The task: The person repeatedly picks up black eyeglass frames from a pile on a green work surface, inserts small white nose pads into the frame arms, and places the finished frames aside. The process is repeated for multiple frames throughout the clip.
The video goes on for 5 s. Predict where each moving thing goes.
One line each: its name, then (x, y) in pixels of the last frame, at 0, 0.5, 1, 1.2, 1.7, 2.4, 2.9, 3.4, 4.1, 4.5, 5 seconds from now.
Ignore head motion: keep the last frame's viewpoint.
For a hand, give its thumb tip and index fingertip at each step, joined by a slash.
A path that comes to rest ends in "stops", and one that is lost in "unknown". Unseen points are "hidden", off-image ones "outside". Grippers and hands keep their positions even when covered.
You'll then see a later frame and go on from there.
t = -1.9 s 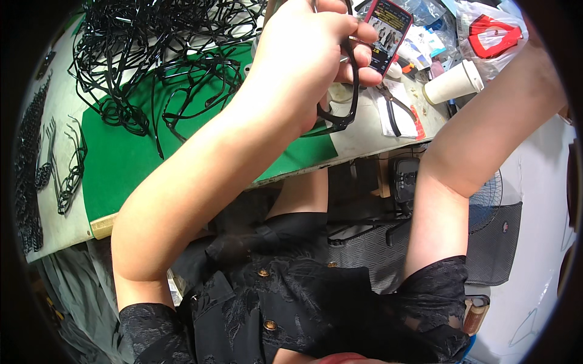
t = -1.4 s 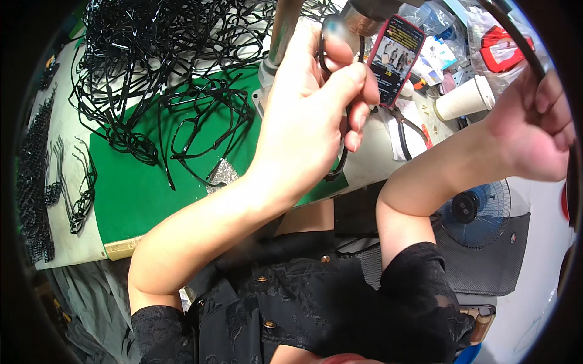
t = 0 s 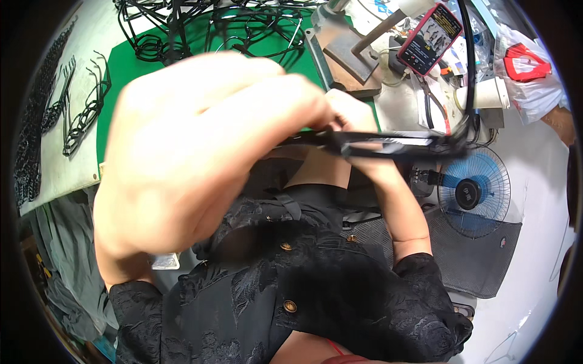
black eyeglass frame: (355, 143) (127, 181) (156, 155) (188, 149) (194, 145) (203, 160) (368, 148) (375, 149) (369, 145) (370, 145) (367, 139)
left hand: (264, 138)/(302, 89) (90, 132)/(100, 106) (175, 212)/(171, 171) (195, 183)/(194, 116) (197, 173)/(196, 108) (211, 192)/(207, 122) (361, 188)/(372, 133) (367, 189)/(376, 136) (367, 185)/(378, 140) (362, 185)/(377, 141) (358, 182)/(374, 137)
right hand: (321, 117)/(316, 104) (298, 112)/(305, 108) (302, 113)/(305, 107) (301, 109)/(303, 106) (304, 108)/(304, 105) (309, 121)/(314, 117) (410, 119)/(399, 120) (399, 111)/(396, 112) (393, 110)/(391, 108) (380, 116)/(391, 109) (384, 107)/(391, 100)

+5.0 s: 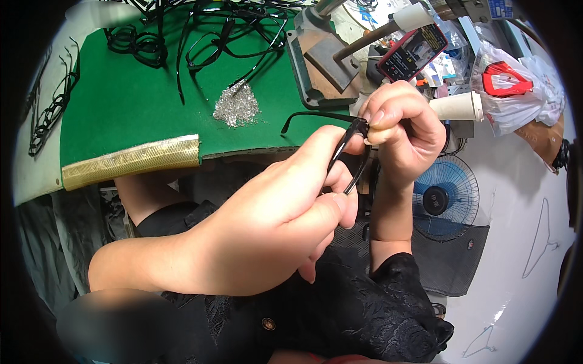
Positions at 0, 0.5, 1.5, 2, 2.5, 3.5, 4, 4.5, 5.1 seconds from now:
black eyeglass frame: (350, 155) (240, 143) (331, 164) (330, 167) (361, 97) (410, 69) (407, 69) (400, 57) (387, 50)
left hand: (342, 202)/(356, 152) (267, 191)/(259, 114) (346, 211)/(347, 154) (346, 210)/(347, 160) (409, 92)/(396, 78) (440, 38)/(437, 41) (435, 39)/(431, 40) (435, 48)/(425, 44) (428, 34)/(418, 29)
right hand: (369, 122)/(377, 115) (279, 119)/(282, 115) (358, 132)/(365, 123) (353, 134)/(362, 125) (410, 84)/(413, 76) (479, 94)/(461, 83) unknown

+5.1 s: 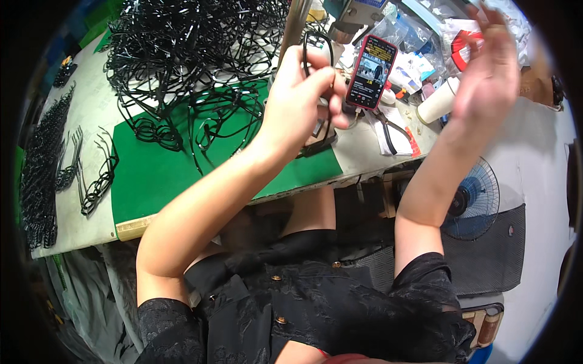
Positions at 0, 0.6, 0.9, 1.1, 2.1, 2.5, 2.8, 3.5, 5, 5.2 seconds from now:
black eyeglass frame: (319, 96) (298, 108) (131, 189) (71, 239) (82, 239) (83, 214) (99, 192) hidden hidden hidden
black eyeglass frame: hidden hidden hidden hidden hidden (159, 133) (159, 133) (140, 149) (106, 147) (83, 147)
black eyeglass frame: hidden hidden hidden hidden hidden (167, 136) (167, 136) (146, 155) (162, 168) (162, 168)
left hand: (332, 70)/(326, 68) (305, 95)/(305, 88) (191, 95)/(214, 63) (53, 237)/(51, 196) (70, 251)/(64, 241) (79, 224)/(72, 218) (99, 196)/(73, 193) (140, 140)/(149, 142) (108, 123)/(112, 119) (81, 121)/(89, 106)
right hand: (489, 30)/(472, 6) (328, 47)/(301, 54) (359, 114)/(353, 114) (362, 137)/(363, 129) (312, 157)/(314, 156) (310, 153)/(315, 153) (307, 154)/(310, 155) (302, 157)/(306, 156) (280, 200)/(274, 173) (274, 202)/(269, 170)

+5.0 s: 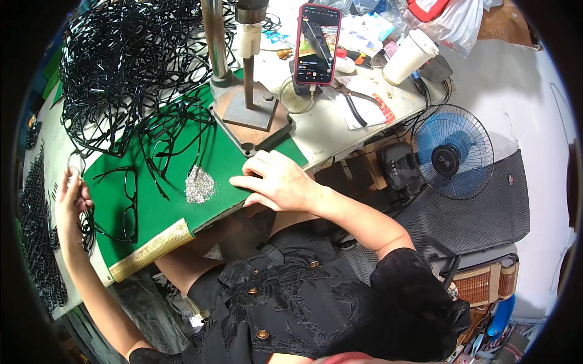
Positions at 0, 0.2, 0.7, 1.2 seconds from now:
black eyeglass frame: (80, 196) (60, 204) (140, 239) (173, 230)
left hand: (73, 175)/(77, 168) (50, 183)/(54, 165) (143, 242)/(137, 228) (177, 228)/(176, 212)
right hand: (249, 205)/(235, 179) (244, 208)/(230, 177) (233, 220)/(214, 187) (243, 217)/(232, 188)

